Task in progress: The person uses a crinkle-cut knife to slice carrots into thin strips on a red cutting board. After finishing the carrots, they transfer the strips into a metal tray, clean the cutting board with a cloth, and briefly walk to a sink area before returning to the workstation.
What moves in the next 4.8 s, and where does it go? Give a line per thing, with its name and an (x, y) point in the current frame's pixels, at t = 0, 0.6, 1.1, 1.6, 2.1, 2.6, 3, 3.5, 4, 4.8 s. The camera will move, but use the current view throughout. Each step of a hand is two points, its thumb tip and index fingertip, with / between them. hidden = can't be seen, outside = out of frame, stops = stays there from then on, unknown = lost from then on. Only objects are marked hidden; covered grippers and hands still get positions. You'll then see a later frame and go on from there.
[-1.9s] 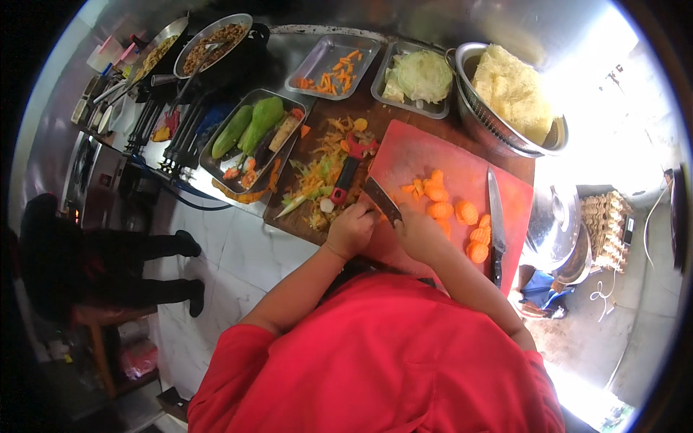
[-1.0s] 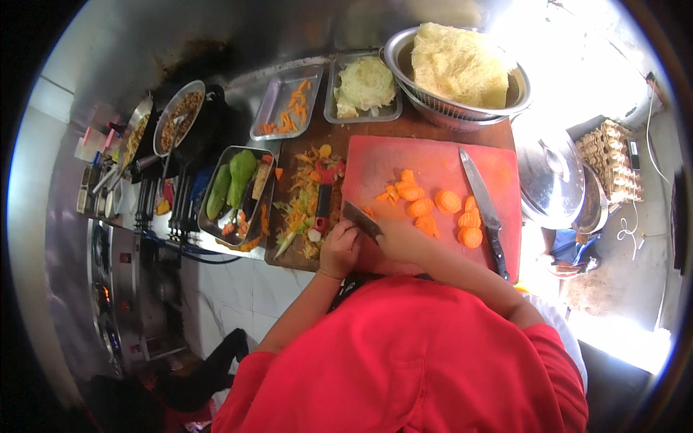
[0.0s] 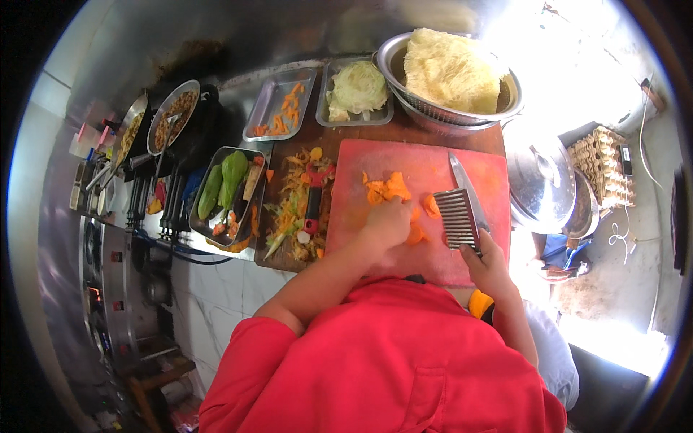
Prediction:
crinkle-cut knife: (458, 220) (406, 255) (398, 219) (368, 202) (367, 213) (383, 211) (374, 220) (369, 218) (422, 195) (370, 225)
stack of carrot slices: (413, 213) (361, 233) (362, 213) (364, 209) (371, 215) (368, 214) (369, 213) (370, 211) hidden hidden
left hand: (406, 225)/(406, 208) (365, 247)/(358, 226) (365, 230)/(365, 217) (369, 228)/(369, 217) (365, 237)/(368, 227) (366, 231)/(368, 223) (365, 233)/(368, 226) (363, 231)/(366, 226) (369, 213)/(369, 205) (370, 244)/(370, 235)
right hand: (464, 247)/(468, 246) (422, 273)/(427, 264) (411, 238)/(417, 232) (384, 227)/(390, 219) (386, 240)/(387, 227) (395, 224)/(404, 222) (386, 235)/(395, 233) (381, 234)/(390, 230) (422, 216)/(428, 213) (390, 241)/(394, 235)

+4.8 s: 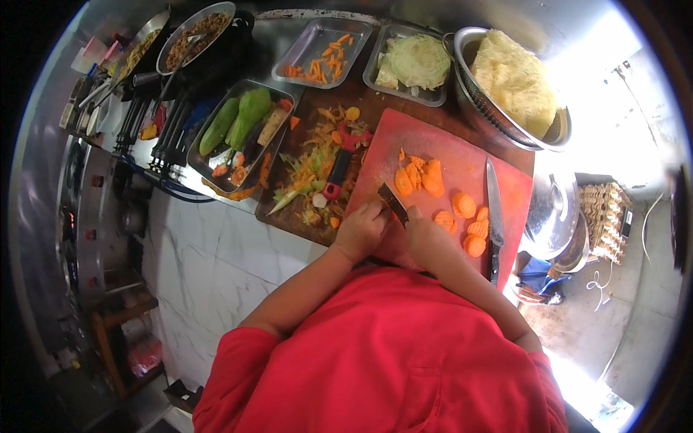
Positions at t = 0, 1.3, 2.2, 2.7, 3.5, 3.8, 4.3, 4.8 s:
crinkle-cut knife: (393, 204) (386, 203) (451, 192) (508, 241) (416, 214) (394, 200) stops
pile of carrot strips: (418, 176) (418, 176) (418, 176) (427, 164) (418, 168) stops
left hand: (386, 223)/(388, 214) (385, 221)/(388, 216) (391, 205)/(388, 201) (432, 188)/(437, 173) (382, 223)/(381, 205) (388, 226)/(389, 218) stops
right hand: (409, 226)/(414, 221) (400, 226)/(407, 221) (451, 218)/(454, 212) (503, 263)/(503, 255) (423, 232)/(429, 229) (408, 224)/(414, 220) stops

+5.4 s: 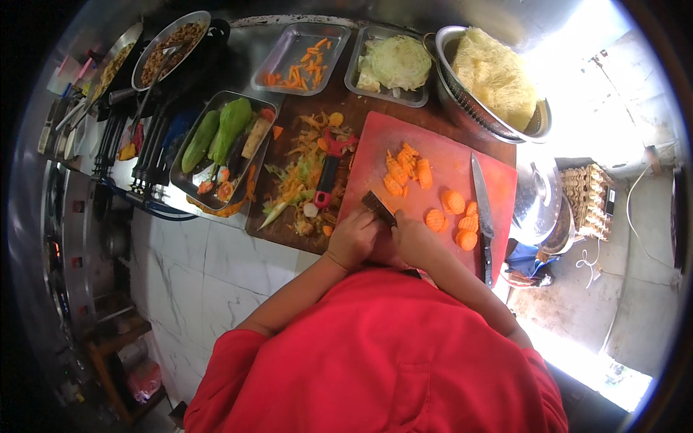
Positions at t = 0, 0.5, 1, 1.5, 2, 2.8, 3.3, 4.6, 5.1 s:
crinkle-cut knife: (379, 209) (377, 211) (460, 205) (489, 241) (482, 243) (452, 239) (403, 230) (359, 223) (360, 221)
left hand: (376, 230)/(382, 223) (376, 230)/(379, 226) (384, 211)/(389, 206) (417, 178)/(422, 160) (416, 186)/(415, 181) (374, 190)/(371, 181) (363, 247)/(367, 233) (359, 245)/(365, 237) (355, 246)/(362, 238)
right hand: (394, 228)/(401, 223) (389, 232)/(396, 227) (462, 229)/(464, 222) (488, 262)/(488, 260) (482, 265)/(482, 261) (457, 260)/(462, 258) (416, 248)/(419, 243) (379, 239)/(385, 233) (379, 239)/(383, 234)

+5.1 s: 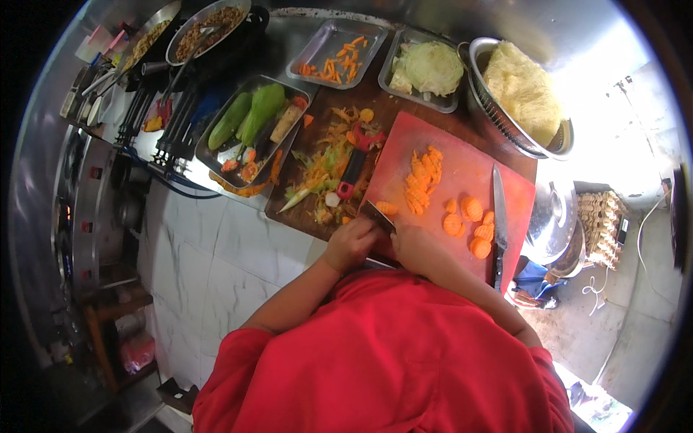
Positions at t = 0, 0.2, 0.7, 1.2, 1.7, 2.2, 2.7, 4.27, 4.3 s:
crinkle-cut knife: (379, 218) (383, 219) (378, 218) (397, 249) (416, 209) (393, 211) (390, 208) (504, 244) (505, 247)
pile of carrot strips: (423, 179) (423, 179) (423, 179) (423, 179) (423, 179) (423, 179) (423, 179) (435, 175) (438, 175)
left hand: (371, 242)/(378, 235) (372, 242)/(378, 234) (372, 241)/(379, 233) (387, 205)/(391, 194) (382, 219)/(384, 212) (380, 223)/(387, 217) (377, 226)/(389, 219) (417, 192)/(425, 180) (423, 194)/(431, 182)
right hand: (396, 238)/(400, 233) (396, 237)/(401, 234) (394, 237)/(401, 233) (416, 259)/(424, 253) (426, 228)/(432, 221) (408, 230)/(415, 227) (405, 227)/(410, 225) (499, 264)/(497, 258) (500, 266)/(498, 261)

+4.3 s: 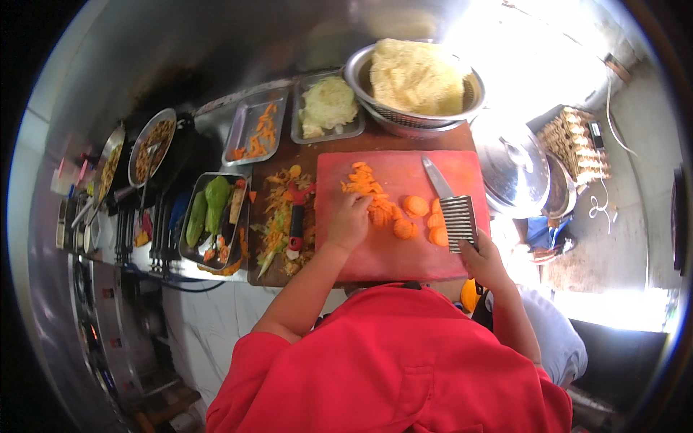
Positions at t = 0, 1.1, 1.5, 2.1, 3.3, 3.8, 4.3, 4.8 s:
crinkle-cut knife: (459, 223) (394, 264) (418, 229) (366, 242) (356, 232) (356, 237) (443, 213) (483, 239)
left hand: (367, 214)/(369, 201) (370, 247)/(370, 246) (354, 254)/(353, 248) (359, 253)/(356, 250) (356, 252)/(355, 249) (354, 253)/(352, 251) (358, 229)/(359, 225) (420, 213)/(424, 201)
right hand: (463, 243)/(460, 238) (414, 274)/(417, 269) (425, 245)/(431, 241) (378, 259)/(384, 252) (368, 252)/(374, 245) (367, 257)/(373, 254) (440, 236)/(442, 222) (481, 261)/(483, 247)

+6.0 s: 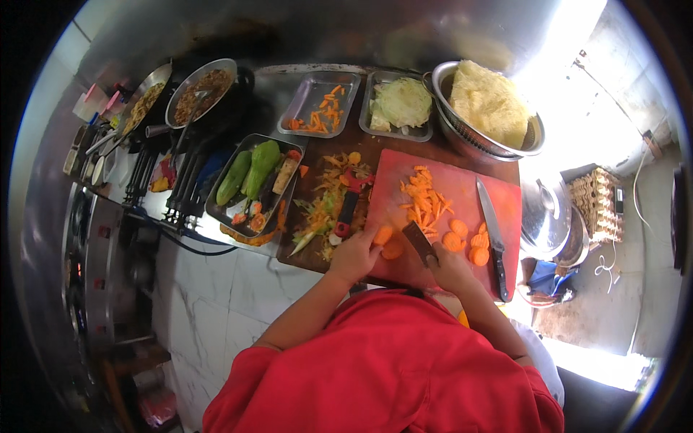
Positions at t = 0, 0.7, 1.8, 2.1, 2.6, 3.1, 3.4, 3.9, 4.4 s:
crinkle-cut knife: (419, 242) (419, 233) (420, 226) (416, 233) (408, 234) (402, 238) (396, 227) (394, 226) (418, 222)
left hand: (380, 249)/(378, 232) (401, 250)/(403, 236) (416, 246)/(411, 242) (404, 251)/(401, 249) (393, 251)/(396, 248) (391, 250)/(395, 246) (391, 249)/(395, 244) (390, 248)/(394, 243) (360, 229)/(371, 223)
right hand: (430, 258)/(435, 254) (425, 249)/(431, 246) (417, 236)/(421, 231) (421, 249)/(425, 241) (413, 250)/(421, 244) (411, 255)/(417, 251) (405, 252)/(411, 244) (404, 249)/(411, 247) (422, 243)/(428, 239)

